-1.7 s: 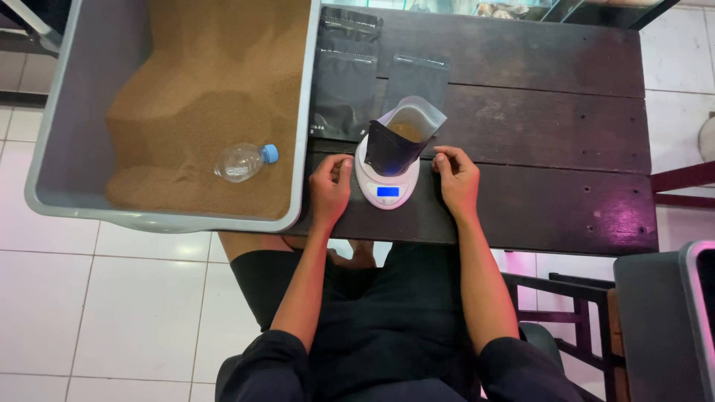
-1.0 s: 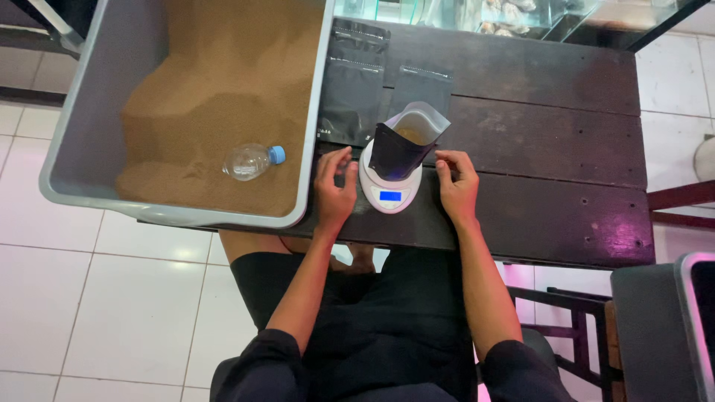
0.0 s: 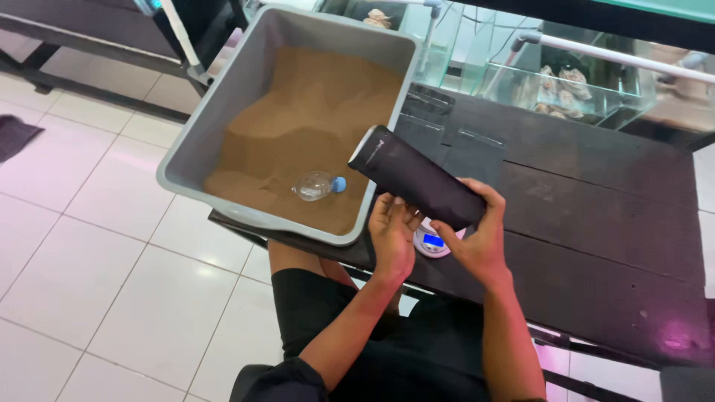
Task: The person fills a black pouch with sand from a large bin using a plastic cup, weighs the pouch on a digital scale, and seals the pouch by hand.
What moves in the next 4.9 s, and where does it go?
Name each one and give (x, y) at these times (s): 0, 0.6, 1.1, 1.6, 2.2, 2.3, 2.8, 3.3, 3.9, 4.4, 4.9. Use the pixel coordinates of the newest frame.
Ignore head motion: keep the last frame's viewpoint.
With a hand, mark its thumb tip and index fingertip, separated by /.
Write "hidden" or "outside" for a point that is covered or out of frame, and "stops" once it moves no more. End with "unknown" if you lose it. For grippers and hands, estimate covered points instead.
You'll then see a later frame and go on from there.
black stand-up pouch with sand: (416, 179) (393, 172) (395, 181) (454, 187) (455, 194) (455, 194) (455, 194) (455, 194) (421, 176) (385, 168) (395, 167)
left hand: (400, 201)/(401, 195) (399, 197)/(395, 188) (386, 208)/(380, 203) (422, 196)/(425, 188) (390, 197)/(395, 191) (397, 200)/(402, 195) (397, 199)/(403, 194) (413, 199)/(412, 186) (411, 191)/(410, 190) (400, 193)/(393, 184) (395, 194)/(391, 187)
right hand: (431, 223)/(476, 184) (418, 201)/(444, 153) (430, 209)/(442, 187) (464, 207)/(465, 208) (497, 218)/(494, 209) (491, 219)/(487, 211) (484, 218)/(480, 212) (477, 216)/(477, 208) (434, 225)/(468, 186) (418, 196)/(440, 148) (427, 204)/(451, 165)

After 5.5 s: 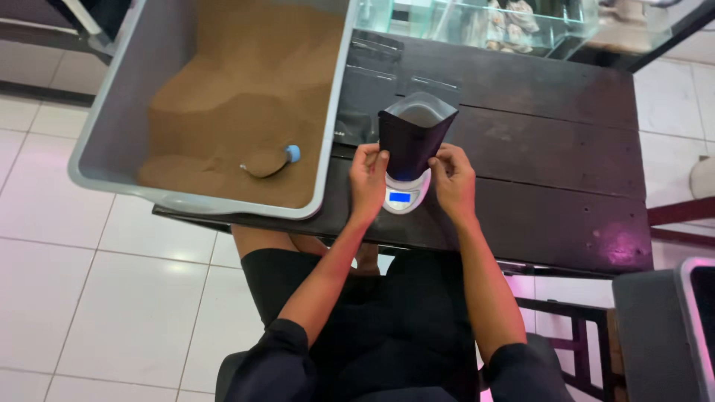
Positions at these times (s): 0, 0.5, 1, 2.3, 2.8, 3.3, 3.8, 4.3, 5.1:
black stand-up pouch with sand: (413, 137) (418, 147) (418, 147) (364, 143) (337, 129) (337, 130) (371, 134) (417, 148) (415, 150)
left hand: (384, 152)/(384, 148) (351, 154)/(353, 148) (351, 158)/(353, 153) (366, 162)/(355, 153) (361, 154)/(353, 147) (362, 155)/(353, 142) (358, 164)/(353, 158) (386, 160)/(383, 148) (356, 161)/(358, 157)
right hand: (431, 157)/(434, 155) (449, 166)/(446, 158) (450, 168)/(445, 164) (390, 181)/(412, 142) (375, 153)/(394, 101) (376, 155)/(393, 104) (414, 160)/(414, 151) (433, 166)/(434, 159) (453, 169)/(447, 165)

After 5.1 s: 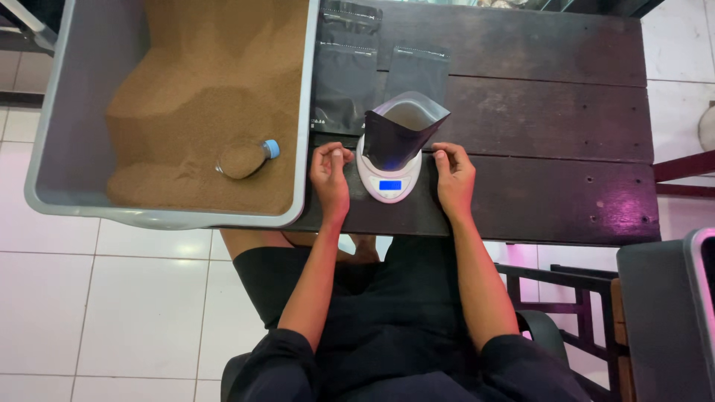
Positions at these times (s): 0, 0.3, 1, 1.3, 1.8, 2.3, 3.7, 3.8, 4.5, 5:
black stand-up pouch with sand: (400, 132) (400, 132) (398, 127) (350, 111) (313, 114) (307, 120) (403, 127) stops
left hand: (337, 150)/(339, 145) (338, 151)/(341, 145) (367, 144)/(366, 137) (344, 141)/(346, 136) (334, 147)/(329, 137) (335, 144)/(331, 135) (342, 147)/(343, 135) (327, 148)/(330, 139) (335, 149)/(339, 144) (339, 149)/(342, 144)
right hand: (441, 150)/(435, 145) (441, 149)/(435, 146) (418, 148)/(421, 148) (392, 173)/(410, 133) (357, 150)/(375, 87) (351, 149)/(355, 86) (442, 147)/(440, 138) (452, 146)/(446, 139) (445, 146)/(438, 144) (440, 149)/(436, 144)

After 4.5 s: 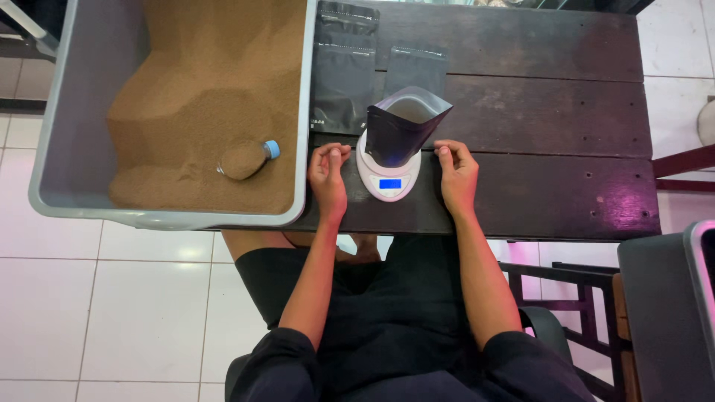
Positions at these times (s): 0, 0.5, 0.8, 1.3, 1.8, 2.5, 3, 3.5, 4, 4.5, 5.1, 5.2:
black stand-up pouch with sand: (402, 127) (402, 127) (402, 127) (372, 112) (316, 124) (303, 124) (332, 115) (399, 124) (400, 130) stops
left hand: (335, 150)/(339, 145) (339, 151)/(342, 146) (349, 150)/(336, 133) (355, 140)/(353, 137) (334, 146)/(325, 137) (338, 147)/(332, 138) (334, 148)/(330, 149) (369, 140)/(367, 134) (336, 148)/(339, 143) (338, 147)/(341, 143) (368, 148)/(360, 129) (374, 144)/(371, 130)
right hand: (444, 146)/(437, 144) (439, 148)/(435, 144) (426, 151)/(429, 137) (407, 153)/(417, 130) (355, 158)/(370, 101) (346, 155)/(337, 90) (378, 146)/(391, 118) (414, 140)/(420, 137) (446, 143)/(438, 139) (445, 144)/(437, 140) (419, 148)/(419, 140) (421, 144)/(424, 143)

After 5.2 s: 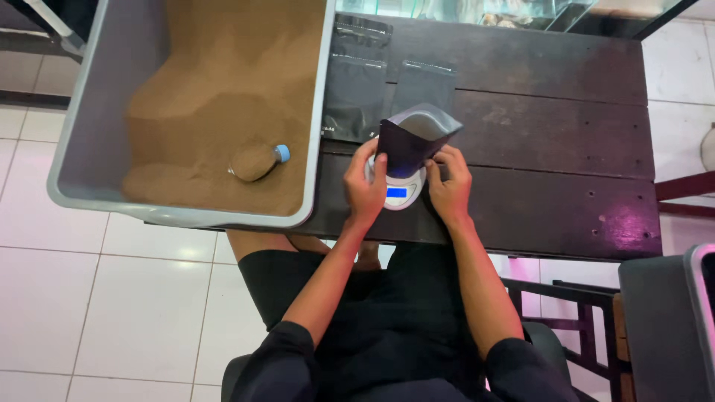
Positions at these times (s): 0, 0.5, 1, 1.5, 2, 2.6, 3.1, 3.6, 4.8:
black stand-up pouch with sand: (413, 141) (377, 136) (328, 138) (320, 138) (322, 137) (392, 133) (406, 141) (406, 141) (477, 174)
left hand: (383, 155)/(380, 142) (361, 163)/(362, 157) (344, 162)/(335, 152) (346, 159)/(337, 151) (349, 163)/(340, 154) (368, 153)/(367, 150) (348, 152)/(348, 141) (337, 159)/(340, 155) (452, 165)/(455, 159)
right hand: (428, 157)/(431, 156) (393, 189)/(434, 140) (362, 174)/(379, 119) (360, 167)/(360, 110) (363, 167)/(361, 111) (419, 152)/(415, 144) (436, 165)/(436, 153) (444, 166)/(440, 157) (499, 185)/(500, 183)

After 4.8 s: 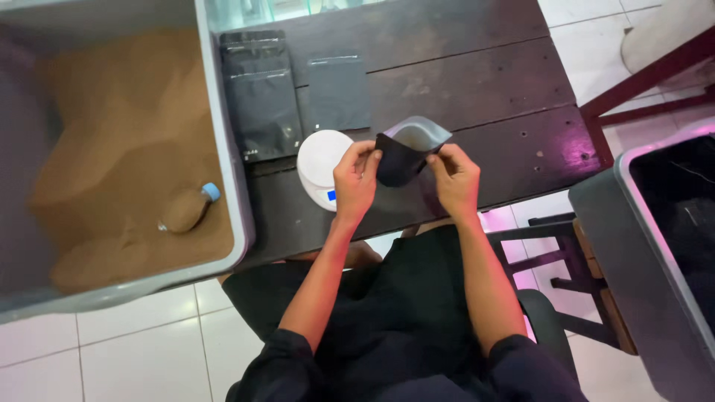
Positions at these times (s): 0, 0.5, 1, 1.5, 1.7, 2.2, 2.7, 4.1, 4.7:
black stand-up pouch with sand: (407, 151) (406, 173) (413, 178) (410, 175) (411, 176) (411, 177) (413, 177) (417, 170) (486, 69)
left hand: (378, 151)/(378, 144) (371, 157)/(377, 155) (402, 176)/(404, 148) (413, 170)/(411, 162) (415, 169)/(414, 165) (414, 172)/(415, 166) (403, 166)/(412, 160) (407, 185)/(400, 156) (477, 83)/(469, 66)
right hand: (430, 155)/(431, 153) (443, 161)/(437, 164) (415, 171)/(417, 160) (414, 172)/(423, 160) (413, 169)/(421, 165) (415, 169)/(421, 168) (427, 169)/(426, 167) (419, 187)/(431, 147) (480, 90)/(514, 53)

